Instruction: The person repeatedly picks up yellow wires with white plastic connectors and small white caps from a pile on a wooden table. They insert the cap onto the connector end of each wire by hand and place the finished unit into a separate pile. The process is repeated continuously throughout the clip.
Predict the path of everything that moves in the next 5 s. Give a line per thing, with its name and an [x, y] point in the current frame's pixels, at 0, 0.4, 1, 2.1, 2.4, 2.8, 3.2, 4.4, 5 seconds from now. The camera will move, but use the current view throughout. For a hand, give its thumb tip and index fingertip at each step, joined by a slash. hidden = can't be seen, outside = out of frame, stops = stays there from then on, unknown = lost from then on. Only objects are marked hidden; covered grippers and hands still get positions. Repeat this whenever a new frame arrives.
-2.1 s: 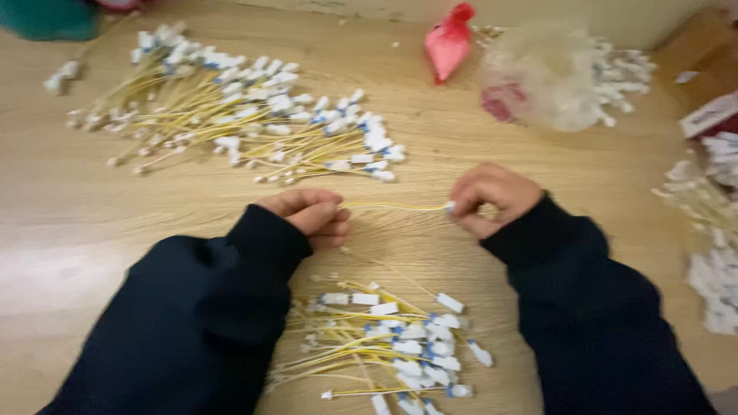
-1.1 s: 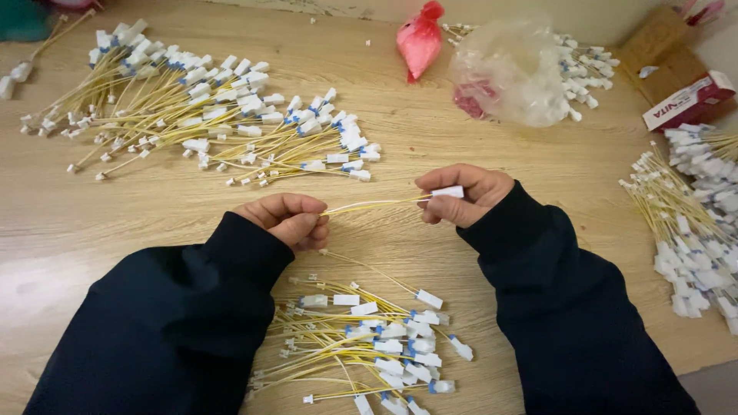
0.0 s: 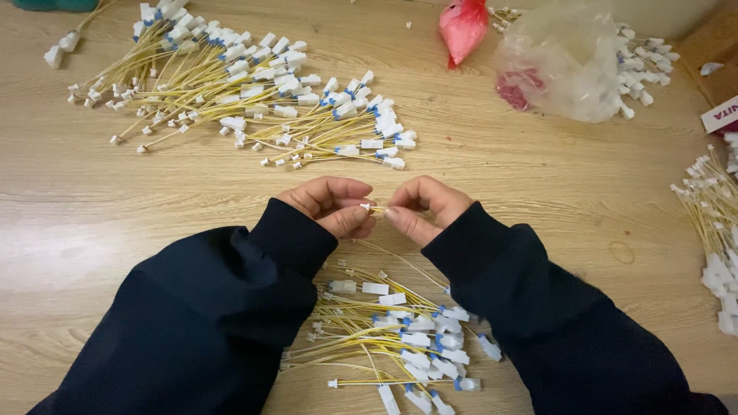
yellow wire with white connectors: [404, 214] [405, 222] [410, 243] [416, 225] [399, 227] [373, 227] [369, 224] [385, 221] [380, 196]
left hand: [369, 213]/[367, 191] [372, 216]/[370, 195] [365, 212]/[371, 207] [373, 217]/[374, 201] [370, 208]/[370, 204] [351, 194]/[357, 200] [329, 174]/[334, 179] [350, 193]/[343, 173] [339, 194]/[346, 183]
right hand: [392, 210]/[394, 203] [387, 221]/[388, 217] [391, 221]/[391, 228] [379, 225]/[382, 221] [378, 224]/[380, 222] [368, 232]/[371, 240] [379, 240]/[381, 242] [399, 235]/[398, 236] [453, 139]/[456, 132]

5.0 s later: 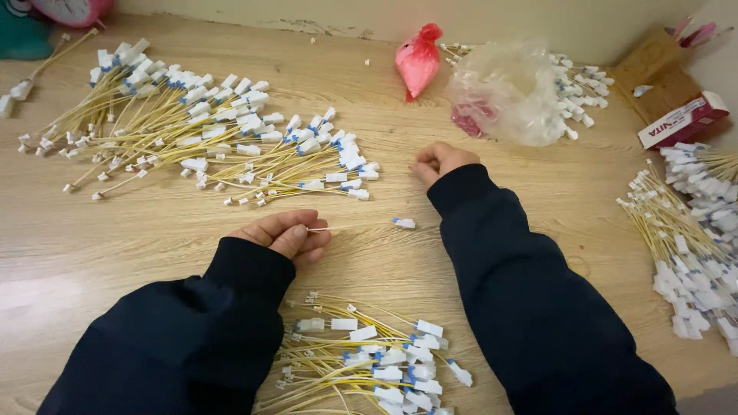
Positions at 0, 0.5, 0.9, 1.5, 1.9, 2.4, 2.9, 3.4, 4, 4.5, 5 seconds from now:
yellow wire with white connectors: [346, 227] [357, 234] [329, 241] [329, 240] [328, 237] [325, 240] [325, 239] [325, 225] [338, 218] [332, 222] [320, 227]
left hand: [304, 228]/[312, 216] [312, 230]/[319, 226] [317, 225]/[323, 221] [324, 226]/[328, 222] [328, 229]/[333, 225] [319, 230]/[322, 227] [319, 235]/[323, 232] [305, 221]/[306, 219] [319, 225]/[322, 228] [310, 236]/[316, 232] [312, 224]/[301, 205]
right hand: [415, 166]/[418, 160] [395, 178]/[395, 174] [324, 243]/[325, 239] [326, 229]/[326, 230] [331, 230]/[323, 225] [325, 237]/[320, 232] [325, 233]/[319, 223] [333, 232]/[332, 231] [325, 233]/[333, 235] [325, 232]/[332, 228] [322, 229]/[319, 224]

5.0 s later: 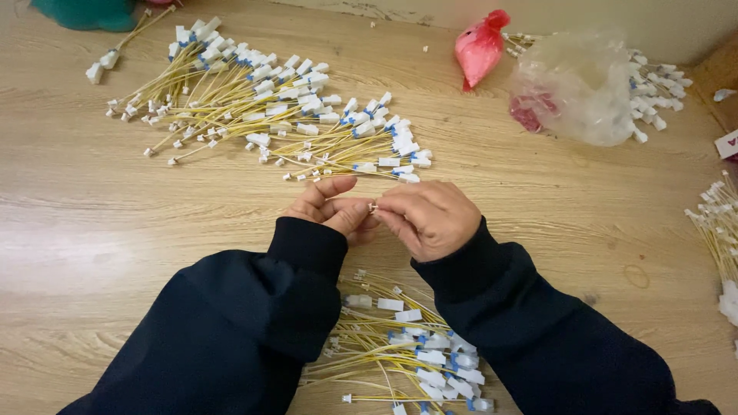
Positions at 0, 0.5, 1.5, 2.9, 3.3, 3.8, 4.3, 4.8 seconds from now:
left hand: [365, 206]/[354, 186] [368, 202]/[366, 194] [371, 201]/[371, 216] [368, 202]/[374, 214] [374, 204]/[377, 219] [365, 197]/[371, 211] [369, 200]/[372, 216] [374, 204]/[375, 219]

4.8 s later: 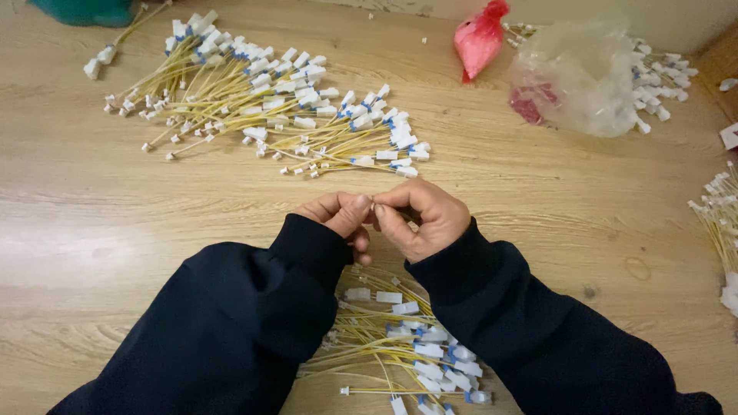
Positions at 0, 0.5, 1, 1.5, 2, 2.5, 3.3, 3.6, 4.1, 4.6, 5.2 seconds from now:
yellow wire with white connectors: [371, 209] [374, 210] [374, 197] [429, 207] [364, 164] stops
pinch of tiny red caps: hidden hidden hidden hidden hidden hidden hidden hidden hidden [588, 63] [476, 202]
left hand: [371, 198]/[372, 213] [373, 201]/[374, 213] [333, 169]/[331, 175] [382, 213]/[377, 174] [362, 199]/[386, 182] [273, 177]/[276, 162] [361, 181]/[359, 175] [280, 134]/[278, 129] [235, 217]/[247, 185] [213, 257]/[221, 219] [318, 250]/[323, 235]
right hand: [380, 206]/[376, 198] [385, 210]/[385, 207] [400, 205]/[396, 191] [392, 203]/[377, 169] [529, 232]/[510, 193] [555, 245]/[540, 223] [694, 205]/[649, 178] [626, 41]/[620, 26] [536, 87]/[534, 90] [584, 41]/[582, 50] [482, 208]/[482, 201]

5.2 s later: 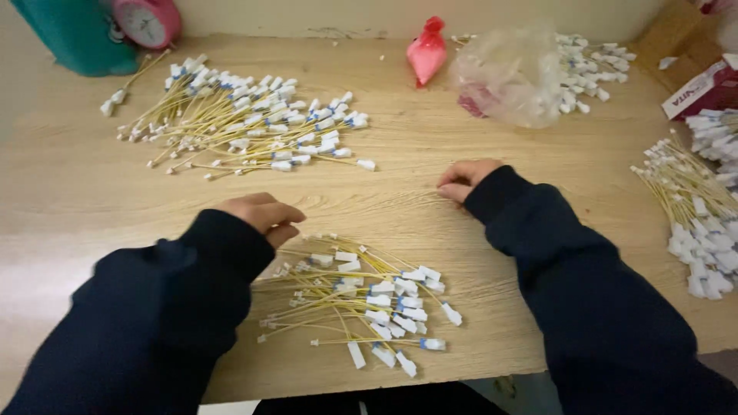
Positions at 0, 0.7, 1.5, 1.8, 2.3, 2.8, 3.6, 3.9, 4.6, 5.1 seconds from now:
small bunch of yellow wires: [386, 265] [386, 265] [386, 265] [386, 265] [391, 245] [384, 237] [370, 209] stops
pinch of tiny red caps: [443, 188] [427, 185] [411, 185] [402, 197] [427, 183] stops
left hand: [294, 229]/[298, 217] [250, 238]/[262, 231] [226, 268]/[236, 238] [259, 251]/[261, 242] [256, 258]/[248, 228] [282, 257]/[280, 241] [304, 252]/[305, 248] stops
right hand: [441, 189]/[442, 184] [419, 182]/[419, 175] [406, 183]/[403, 183] [396, 198]/[392, 198] [406, 252]/[409, 234] [389, 229]/[388, 219] [373, 258]/[376, 252] [361, 264]/[369, 256] [359, 262]/[368, 250] [355, 261]/[364, 249]

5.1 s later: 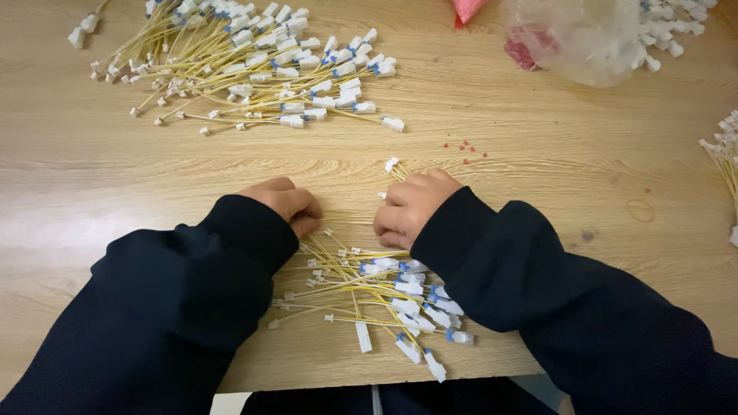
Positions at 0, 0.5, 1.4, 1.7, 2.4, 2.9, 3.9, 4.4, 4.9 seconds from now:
yellow wire with white connectors: hidden hidden hidden [424, 219] [374, 198] [380, 172] [398, 143] [388, 136] [355, 164]
small bunch of yellow wires: [405, 176] [405, 176] [446, 218] [428, 226] [390, 219] stops
left hand: [314, 225]/[314, 216] [285, 214]/[287, 200] [421, 214]/[427, 195] [412, 209]/[409, 202] [353, 195]/[354, 188] [352, 190]/[353, 163] [342, 135]/[346, 123] [347, 146]/[347, 146] [354, 160]/[358, 151]
right hand: [377, 236]/[388, 223] [436, 174]/[435, 170] [483, 145]/[479, 147] [474, 153]/[468, 153] [380, 182]/[379, 181] [407, 157]/[402, 153] [415, 135]/[410, 139] [391, 151]/[386, 146] [391, 170]/[391, 128]

